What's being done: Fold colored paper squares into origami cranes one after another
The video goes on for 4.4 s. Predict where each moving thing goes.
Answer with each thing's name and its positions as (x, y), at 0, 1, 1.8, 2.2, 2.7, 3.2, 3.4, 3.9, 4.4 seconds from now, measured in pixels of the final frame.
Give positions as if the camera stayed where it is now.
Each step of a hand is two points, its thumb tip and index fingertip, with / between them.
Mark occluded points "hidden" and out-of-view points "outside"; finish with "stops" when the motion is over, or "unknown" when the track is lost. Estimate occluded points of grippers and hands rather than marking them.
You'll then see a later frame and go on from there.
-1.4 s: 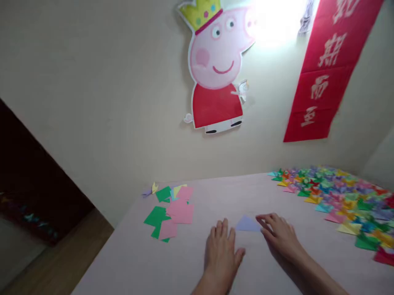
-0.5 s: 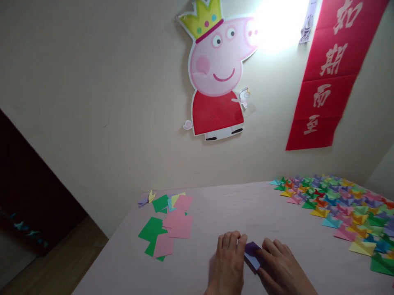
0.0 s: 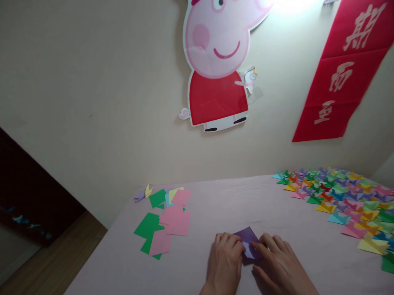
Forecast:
lavender origami paper: (248, 246) (249, 262) (250, 260) (249, 259) (250, 260) (250, 259) (250, 259) stops
left hand: (238, 252)/(246, 254) (251, 294)/(244, 254) outside/(251, 264) outside/(255, 269) outside/(254, 269) outside/(256, 269) outside/(256, 271) outside/(255, 268) outside/(249, 273)
right hand: (261, 264)/(250, 249) (255, 259)/(259, 265) (256, 252)/(261, 260) (256, 250)/(258, 255) (256, 250)/(255, 254) (256, 250)/(254, 255) (257, 250)/(254, 255) (254, 260)/(252, 256) (259, 260)/(255, 236)

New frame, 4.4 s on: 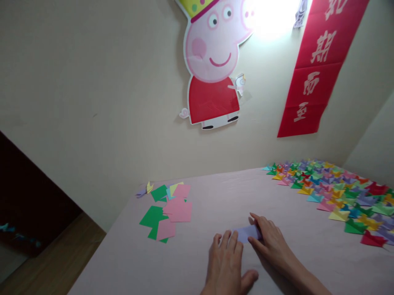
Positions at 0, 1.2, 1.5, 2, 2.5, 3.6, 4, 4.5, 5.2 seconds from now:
lavender origami paper: (247, 234) (238, 235) (234, 239) (236, 233) stops
left hand: (260, 276)/(244, 245) (229, 236)/(237, 236) (216, 239)/(229, 234) (233, 242)/(237, 235) (224, 232)/(226, 235) (258, 272)/(240, 239) stops
right hand: (252, 235)/(249, 217) (247, 249)/(235, 238) (247, 234)/(239, 238) (244, 241)/(239, 243) (239, 227)/(242, 230) (238, 225)/(242, 232) (239, 224)/(241, 228) stops

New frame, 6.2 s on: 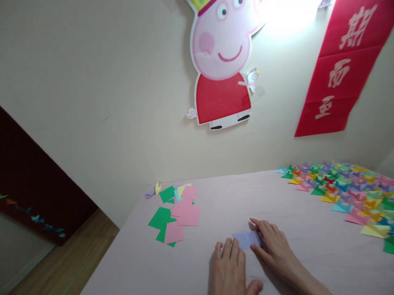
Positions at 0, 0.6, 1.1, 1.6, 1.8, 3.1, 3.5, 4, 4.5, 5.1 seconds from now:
lavender origami paper: (246, 240) (245, 240) (241, 229) (243, 233) (242, 228) (250, 233) (247, 222) (244, 224) (246, 228) (244, 220)
left hand: (264, 283)/(242, 248) (254, 269)/(233, 233) (246, 234)/(243, 221) (242, 233)/(244, 230) (236, 228)/(240, 228) (240, 236)/(245, 232) (237, 226)/(236, 214) (235, 226)/(234, 218) (236, 230)/(236, 218) (230, 229)/(240, 213)
right hand: (253, 242)/(248, 223) (249, 246)/(241, 234) (243, 223)/(240, 221) (243, 222)/(244, 228) (245, 225)/(242, 226) (264, 240)/(246, 231) (248, 220)/(254, 228) (246, 221)/(250, 227) (247, 222)/(253, 232) (255, 222)/(249, 223)

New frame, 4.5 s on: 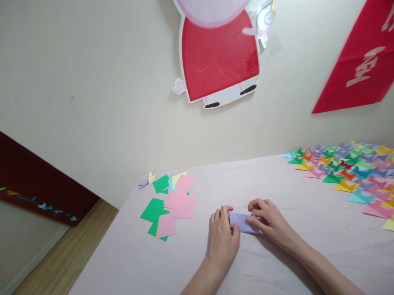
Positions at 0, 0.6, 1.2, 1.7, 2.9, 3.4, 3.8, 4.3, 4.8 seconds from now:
lavender origami paper: (244, 223) (243, 216) (237, 216) (240, 213) (244, 213) (239, 202) (239, 201) (237, 208) (237, 216)
left hand: (233, 224)/(233, 212) (226, 225)/(239, 208) (232, 222)/(231, 221) (243, 233)/(244, 212) (239, 207)/(231, 191) (241, 211)/(233, 194) (243, 209)/(236, 204) (235, 202)/(232, 200) (239, 206)/(237, 204)
right hand: (246, 217)/(253, 226) (256, 218)/(249, 219) (246, 213)/(251, 222) (241, 210)/(248, 218) (251, 205)/(242, 192) (248, 203)/(242, 200) (248, 204)/(244, 206) (246, 208)/(243, 209) (244, 212)/(242, 215)

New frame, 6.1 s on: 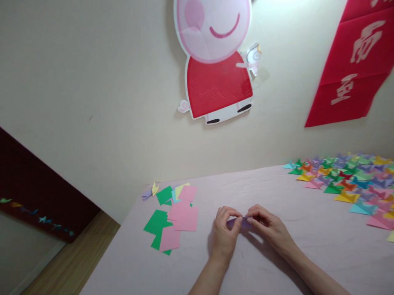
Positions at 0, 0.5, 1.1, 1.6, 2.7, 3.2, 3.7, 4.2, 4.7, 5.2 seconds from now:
lavender origami paper: (242, 222) (244, 214) (246, 216) (250, 219) (247, 221) (244, 223) (242, 219) (250, 218) (245, 224) (249, 228)
left hand: (241, 217)/(243, 219) (238, 215)/(239, 219) (239, 218)/(242, 221) (240, 220)/(244, 221) (243, 220)/(245, 223) (240, 220)/(242, 225) (244, 221)/(244, 224) (246, 224)/(246, 228) (242, 229)/(244, 237) (243, 246)/(251, 240)
right hand: (247, 218)/(248, 222) (252, 214)/(256, 220) (250, 221)/(244, 214) (251, 219)/(246, 216) (248, 218)/(251, 223) (245, 221)/(244, 224) (247, 216)/(247, 221) (250, 211)/(253, 217) (245, 218)/(246, 224) (251, 216)/(246, 215)

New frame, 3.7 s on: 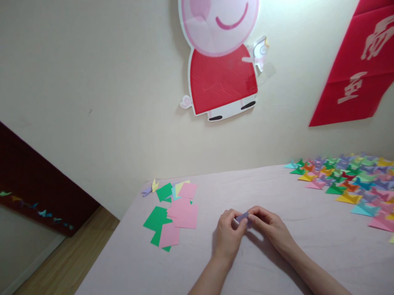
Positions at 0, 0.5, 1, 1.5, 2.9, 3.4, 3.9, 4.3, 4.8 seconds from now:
lavender origami paper: (243, 217) (250, 217) (246, 222) (250, 227) (247, 228) (248, 230) (247, 230) stops
left hand: (244, 220)/(245, 223) (246, 222)/(246, 227) (243, 228)/(244, 235) (243, 244)/(251, 239) (254, 259)/(250, 231) (251, 256)/(251, 246) (251, 255)/(252, 247) (253, 256)/(255, 242) (254, 256)/(255, 239)
right hand: (248, 215)/(248, 220) (251, 210)/(254, 215) (245, 217)/(246, 223) (252, 214)/(247, 214) (253, 230)/(252, 234) (251, 226)/(253, 231) (249, 225)/(253, 230) stops

